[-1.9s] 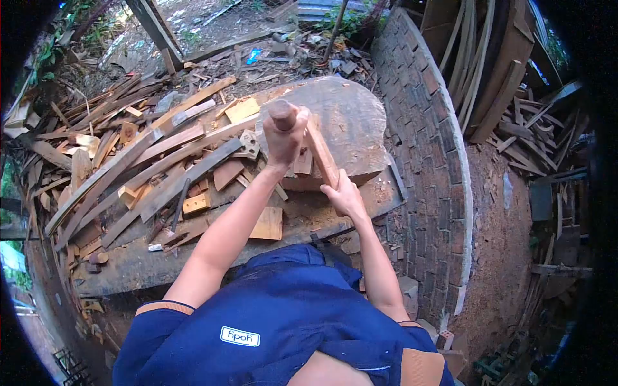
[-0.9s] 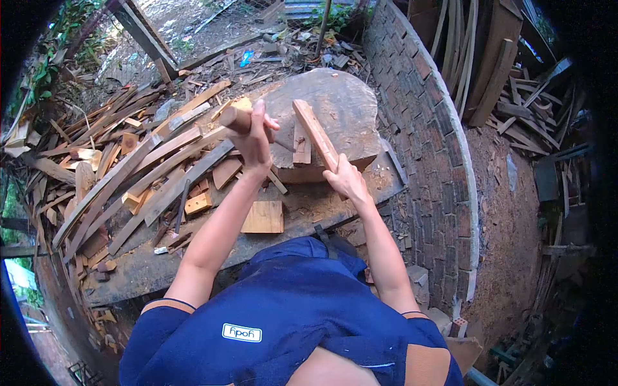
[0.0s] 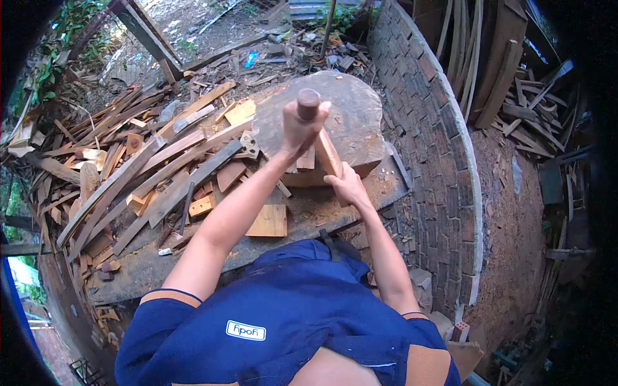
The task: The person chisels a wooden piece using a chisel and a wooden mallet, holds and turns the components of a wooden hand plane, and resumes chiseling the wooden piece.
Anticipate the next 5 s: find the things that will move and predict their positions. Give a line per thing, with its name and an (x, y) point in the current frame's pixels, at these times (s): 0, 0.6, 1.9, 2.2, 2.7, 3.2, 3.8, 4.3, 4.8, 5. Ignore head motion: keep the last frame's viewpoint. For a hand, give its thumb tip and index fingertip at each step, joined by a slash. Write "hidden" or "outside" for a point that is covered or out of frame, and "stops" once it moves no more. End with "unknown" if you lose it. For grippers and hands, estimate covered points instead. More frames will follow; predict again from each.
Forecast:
chisel with round wooden handle: (307, 113) (338, 138) (311, 122) (259, 134) (275, 120) (295, 115) (339, 138) (339, 146) (319, 128) (292, 113)
long wooden bar mallet: (328, 154) (395, 127) (332, 136) (313, 133) (316, 136) (320, 140) (401, 135) (389, 156) (358, 127) (320, 149)
left hand: (328, 105)/(323, 111) (362, 138)/(355, 128) (331, 118)/(325, 115) (273, 116)/(270, 122) (291, 106)/(286, 111) (311, 106)/(306, 107) (364, 141)/(358, 131) (366, 154)/(357, 139) (344, 129)/(335, 119) (307, 100)/(306, 100)
right hand: (329, 178)/(339, 169) (389, 187)/(402, 169) (336, 165)/(347, 154) (324, 163)/(338, 154) (322, 164)/(336, 156) (321, 165)/(335, 156) (384, 182)/(397, 166) (372, 205)/(385, 191) (344, 166)/(357, 154) (322, 179)/(337, 170)

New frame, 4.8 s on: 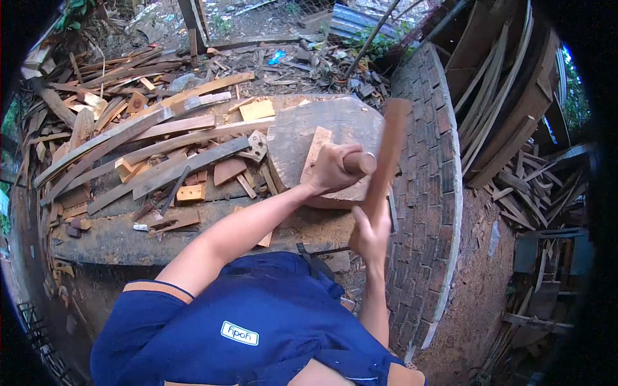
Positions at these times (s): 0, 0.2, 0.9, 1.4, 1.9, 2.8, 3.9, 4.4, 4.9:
chisel with round wooden handle: (344, 162) (321, 137) (235, 128) (303, 152) (295, 132) (306, 141) (287, 136) (302, 131) (316, 135)
long wooden bar mallet: (381, 174) (331, 176) (351, 189) (350, 198) (332, 180) (328, 180) (357, 193) stops
small mortised wooden block: (315, 154) (315, 154) (315, 154) (315, 154) (353, 178) (349, 176) (315, 175) stops
left hand: (367, 170)/(362, 158) (341, 131)/(340, 129) (229, 100)/(233, 114) (321, 145)/(313, 149) (312, 128)/(306, 133) (320, 130)/(313, 139) (300, 112)/(297, 122) (318, 119)/(313, 128) (337, 123)/(328, 131)
right hand: (358, 207)/(371, 197) (324, 206)/(340, 201) (338, 216)/(354, 217) (337, 227)/(353, 227) (330, 213)/(345, 206) (330, 215)/(344, 205) (352, 221)/(366, 215) stops

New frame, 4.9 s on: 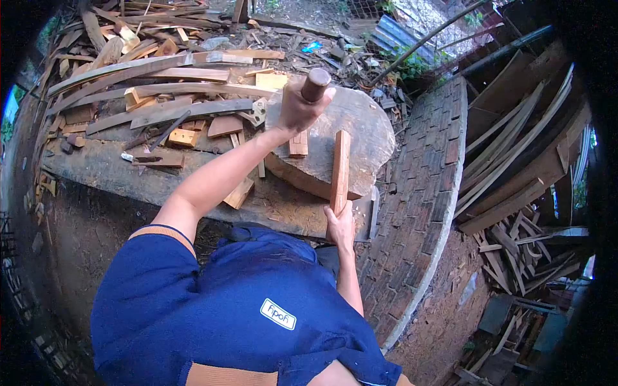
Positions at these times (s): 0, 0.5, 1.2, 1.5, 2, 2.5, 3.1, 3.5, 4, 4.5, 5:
chisel with round wooden handle: (309, 97) (313, 102) (324, 139) (327, 139) (328, 128) (305, 91) (328, 114) (333, 119) (336, 123) (350, 141) (353, 147)
long wooden bar mallet: (340, 179) (339, 179) (398, 148) (369, 153) (371, 186) (374, 194) (375, 199) (377, 193) (384, 182) (390, 152) (410, 165)
left hand: (332, 91)/(322, 97) (335, 98)/(328, 97) (348, 144)/(345, 133) (348, 143)/(345, 133) (358, 126)/(349, 122) (335, 84)/(324, 92) (359, 112)/(351, 113) (364, 121)/(357, 119) (369, 126)/(360, 122) (379, 151)/(376, 139) (376, 158)/(376, 146)
right hand: (327, 208)/(343, 206) (328, 208)/(342, 206) (363, 200)/(384, 184) (342, 202)/(362, 187) (345, 220)/(355, 215) (347, 228)/(357, 222) (345, 232)/(357, 224) (347, 227)/(358, 221) (351, 219)/(364, 210) (364, 202)/(384, 186) (373, 210)/(396, 193)

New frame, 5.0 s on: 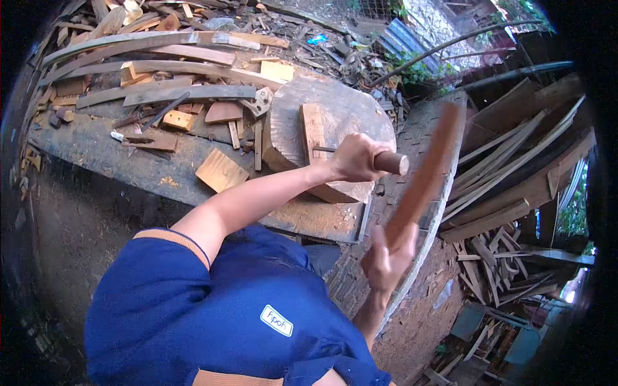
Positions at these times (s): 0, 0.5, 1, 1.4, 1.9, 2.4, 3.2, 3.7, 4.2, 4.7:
chisel with round wooden handle: (365, 157) (348, 118) (342, 108) (351, 119) (346, 113) (357, 150) (362, 156) (358, 134) (325, 95) (341, 110)
long wooden bar mallet: (422, 186) (405, 206) (404, 223) (399, 218) (392, 205) (406, 172) (401, 183) (387, 194) (393, 211) (385, 210)
left hand: (386, 171)/(388, 160) (378, 119)/(378, 114) (364, 109)/(356, 110) (373, 125)/(365, 120) (369, 117)/(358, 117) (382, 164)/(380, 151) (387, 167)/(383, 154) (384, 140)/(387, 131) (351, 88)/(344, 92) (368, 111)/(352, 114)
right hand: (382, 226)/(404, 210) (369, 230)/(381, 225) (366, 246)/(376, 243) (363, 243)/(374, 242) (357, 236)/(367, 236) (389, 216)/(395, 201) (366, 227)/(386, 219) (352, 233)/(370, 229) (353, 246)/(368, 241) (349, 247)/(365, 242)

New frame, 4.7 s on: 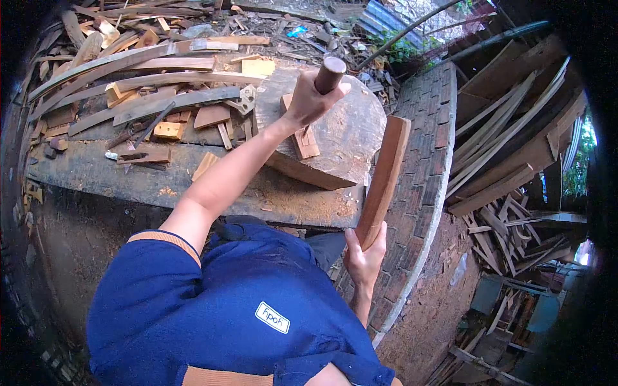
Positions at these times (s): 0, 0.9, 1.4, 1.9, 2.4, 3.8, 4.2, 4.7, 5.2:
chisel with round wooden handle: (320, 93) (351, 144) (351, 147) (298, 75) (320, 94) (347, 145) (334, 166) (318, 100) (319, 106)
long wooden bar mallet: (381, 188) (432, 163) (457, 189) (405, 191) (398, 194) (408, 173) (397, 179) (389, 184) (384, 187)
left hand: (347, 89)/(332, 95) (374, 157)/(372, 146) (373, 163)/(372, 152) (320, 64)/(314, 70) (348, 95)/(335, 98) (372, 158)/(366, 147) (357, 177)/(349, 168) (347, 94)/(335, 99) (349, 102)/(338, 106)
right hand: (349, 230)/(365, 223) (379, 213)/(401, 197) (378, 214)/(401, 202) (365, 226)/(378, 220) (360, 229)/(374, 228) (363, 211)/(379, 204) (358, 223)/(373, 217) (351, 228)/(366, 220) (349, 228)/(365, 220)

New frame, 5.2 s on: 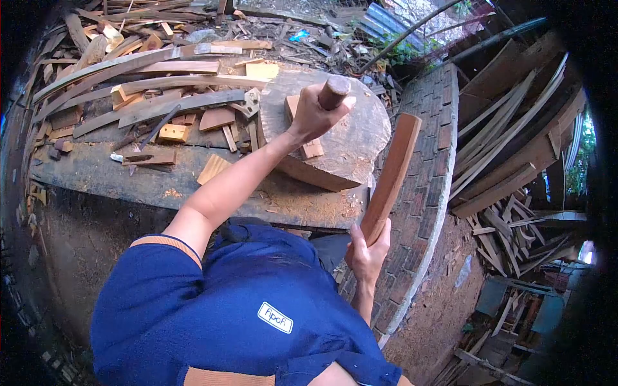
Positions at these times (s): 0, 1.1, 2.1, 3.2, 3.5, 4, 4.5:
chisel with round wooden handle: (323, 106) (347, 146) (300, 87) (337, 107) (356, 137) (351, 136) (328, 112)
long wooden bar mallet: (388, 184) (385, 165) (394, 190) (397, 174) (499, 216) (393, 159) (373, 149)
left hand: (352, 101)/(342, 106) (375, 153)/(373, 139) (325, 72)/(318, 81) (369, 105)/(365, 101) (380, 148)/(379, 134) (380, 147)/(379, 138) (358, 115)/(354, 105)
right hand: (354, 225)/(370, 218) (361, 215)/(382, 199) (359, 231)/(372, 226) (364, 219)/(379, 212) (418, 213)/(440, 197) (368, 201)/(382, 187) (346, 200)/(368, 185)

